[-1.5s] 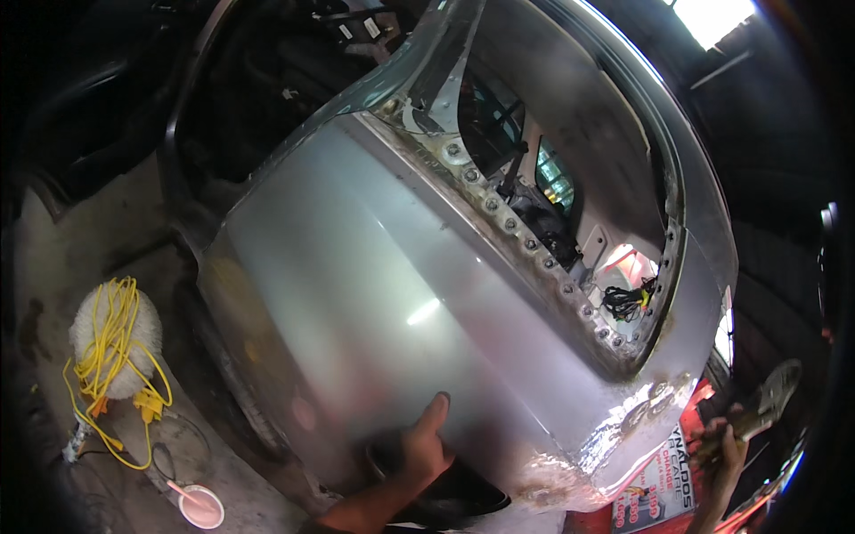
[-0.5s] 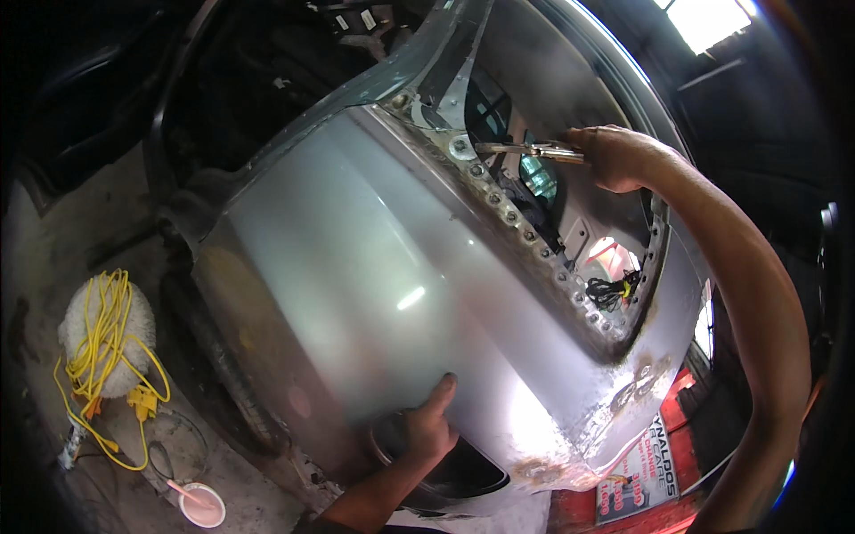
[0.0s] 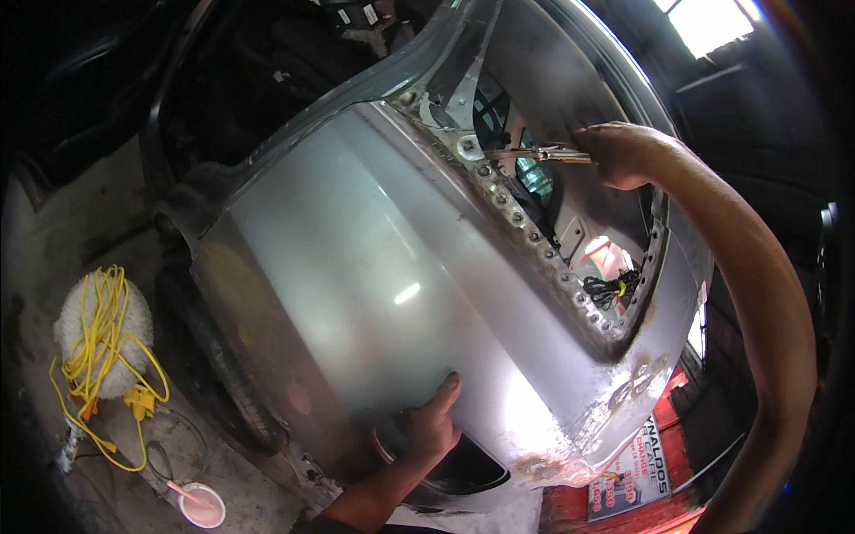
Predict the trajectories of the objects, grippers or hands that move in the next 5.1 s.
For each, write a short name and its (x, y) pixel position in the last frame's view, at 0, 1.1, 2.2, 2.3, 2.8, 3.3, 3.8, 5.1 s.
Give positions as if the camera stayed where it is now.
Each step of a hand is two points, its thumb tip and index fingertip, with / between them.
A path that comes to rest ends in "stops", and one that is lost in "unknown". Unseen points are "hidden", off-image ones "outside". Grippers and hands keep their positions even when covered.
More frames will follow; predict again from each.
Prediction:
yellow-handled locking pliers: (558, 155) (560, 182) (549, 216) (552, 210) (551, 226) (549, 195) (552, 174) (546, 151)
right hand: (608, 168)/(582, 149) (601, 233)/(566, 190) (583, 265)/(543, 213) (584, 257)/(542, 209) (571, 269)/(536, 201) (589, 230)/(532, 182) (601, 205)/(544, 168) (581, 160)/(573, 123)

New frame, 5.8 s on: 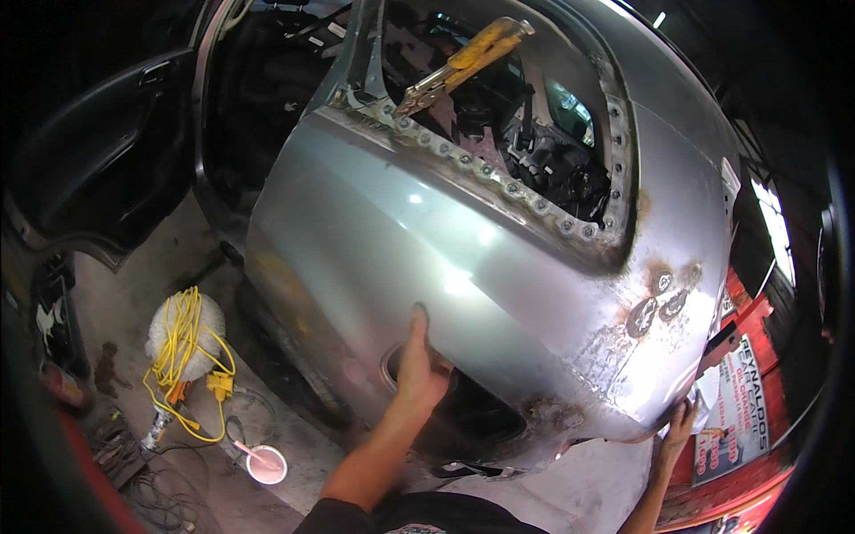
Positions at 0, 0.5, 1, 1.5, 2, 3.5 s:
left hand: (416, 310)/(438, 306) (440, 365)/(442, 389) (545, 226)/(554, 204) (544, 228)/(552, 207) (599, 114)/(597, 132) (548, 73)/(539, 77)
right hand: (688, 403)/(703, 389) (682, 398)/(687, 387) (680, 399)/(684, 388) (676, 401)/(682, 391) (670, 396)/(678, 388) (661, 412)/(674, 396)

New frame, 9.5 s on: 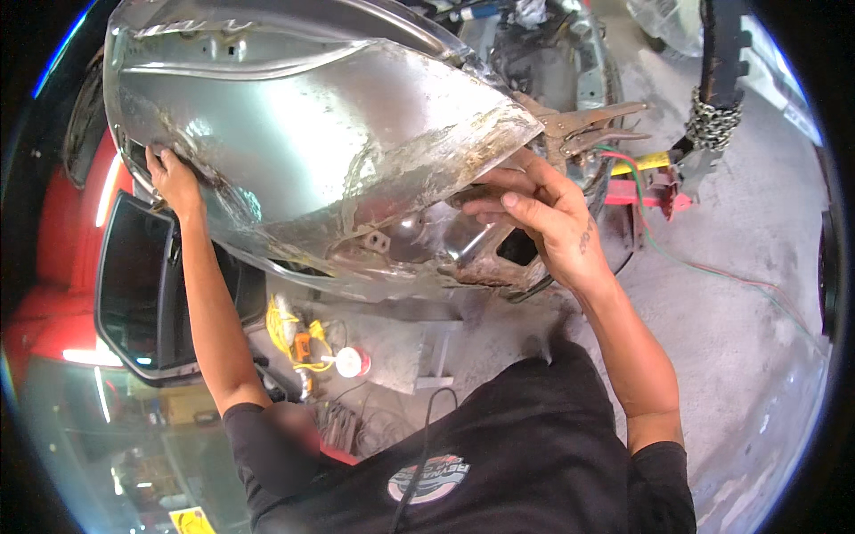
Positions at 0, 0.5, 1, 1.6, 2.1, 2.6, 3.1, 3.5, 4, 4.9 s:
left hand: (163, 151)/(152, 146) (195, 123)/(167, 112) (200, 142)/(175, 120) (473, 71)/(434, 89) (457, 58)/(399, 75) (464, 65)/(425, 67) (482, 92)/(401, 102) (441, 189)/(454, 94) (446, 198)/(445, 77) (430, 188)/(441, 91)
right hand: (509, 196)/(499, 149) (490, 254)/(474, 209) (610, 337)/(607, 328) (608, 354)/(616, 338) (605, 351)/(611, 347) (608, 351)/(612, 345) stops

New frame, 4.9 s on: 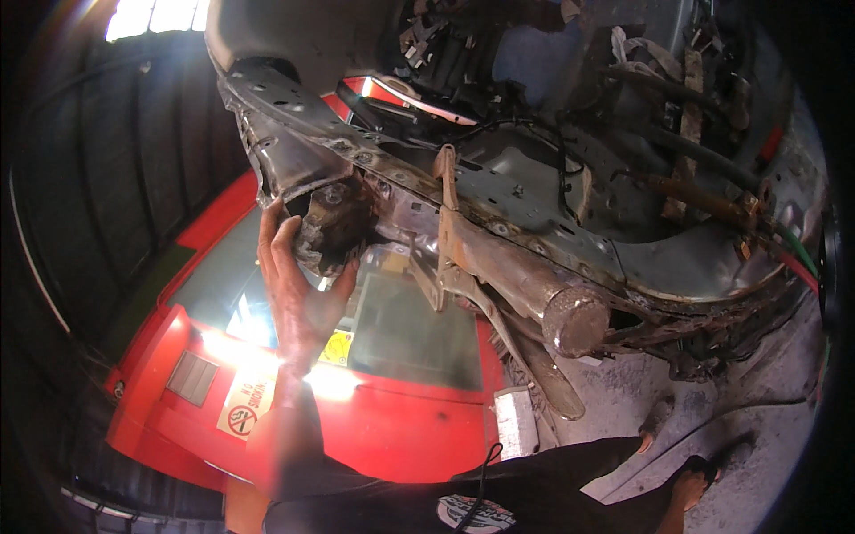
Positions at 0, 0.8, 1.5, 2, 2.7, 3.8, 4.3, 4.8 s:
left hand: (343, 261)/(297, 215) (357, 273)/(276, 223) (353, 264)/(272, 219) (354, 264)/(276, 222) (360, 271)/(271, 227) (353, 288)/(282, 232) (373, 267)/(279, 232) (373, 262)/(284, 227)
right hand: (692, 473)/(699, 477) (691, 473)/(698, 477) (689, 475)/(696, 479) (690, 473)/(698, 479) (690, 467)/(696, 475) (687, 467)/(691, 478) (689, 468)/(694, 477) (672, 482)/(678, 474)

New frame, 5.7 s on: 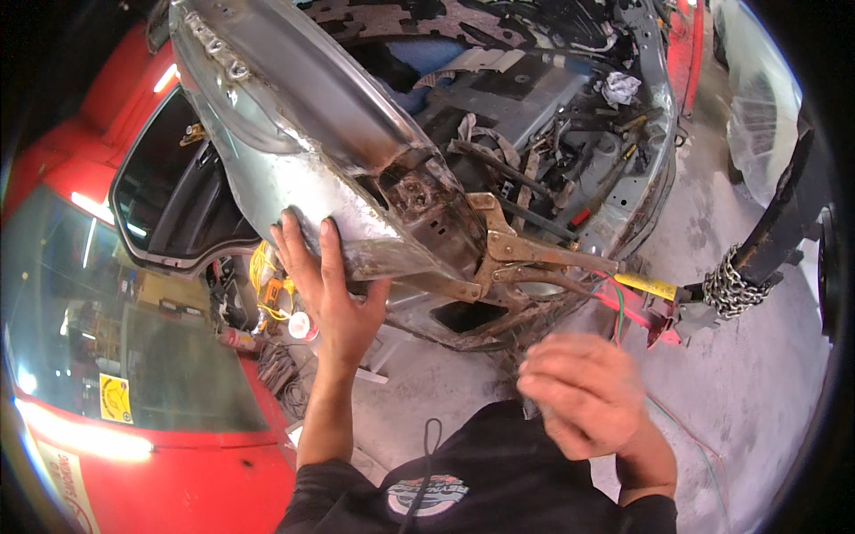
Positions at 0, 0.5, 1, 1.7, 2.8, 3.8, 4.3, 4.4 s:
left hand: (377, 270)/(326, 217) (390, 284)/(306, 233) (430, 273)/(341, 246) (402, 281)/(340, 255) (423, 275)/(340, 258) (393, 281)/(328, 269) (388, 278)/(323, 270) (391, 273)/(325, 265)
right hand: (544, 398)/(530, 375) (531, 253)/(505, 234) (442, 236)/(402, 201) (424, 249)/(384, 220) (551, 193)/(534, 185) (544, 244)/(535, 221) stops

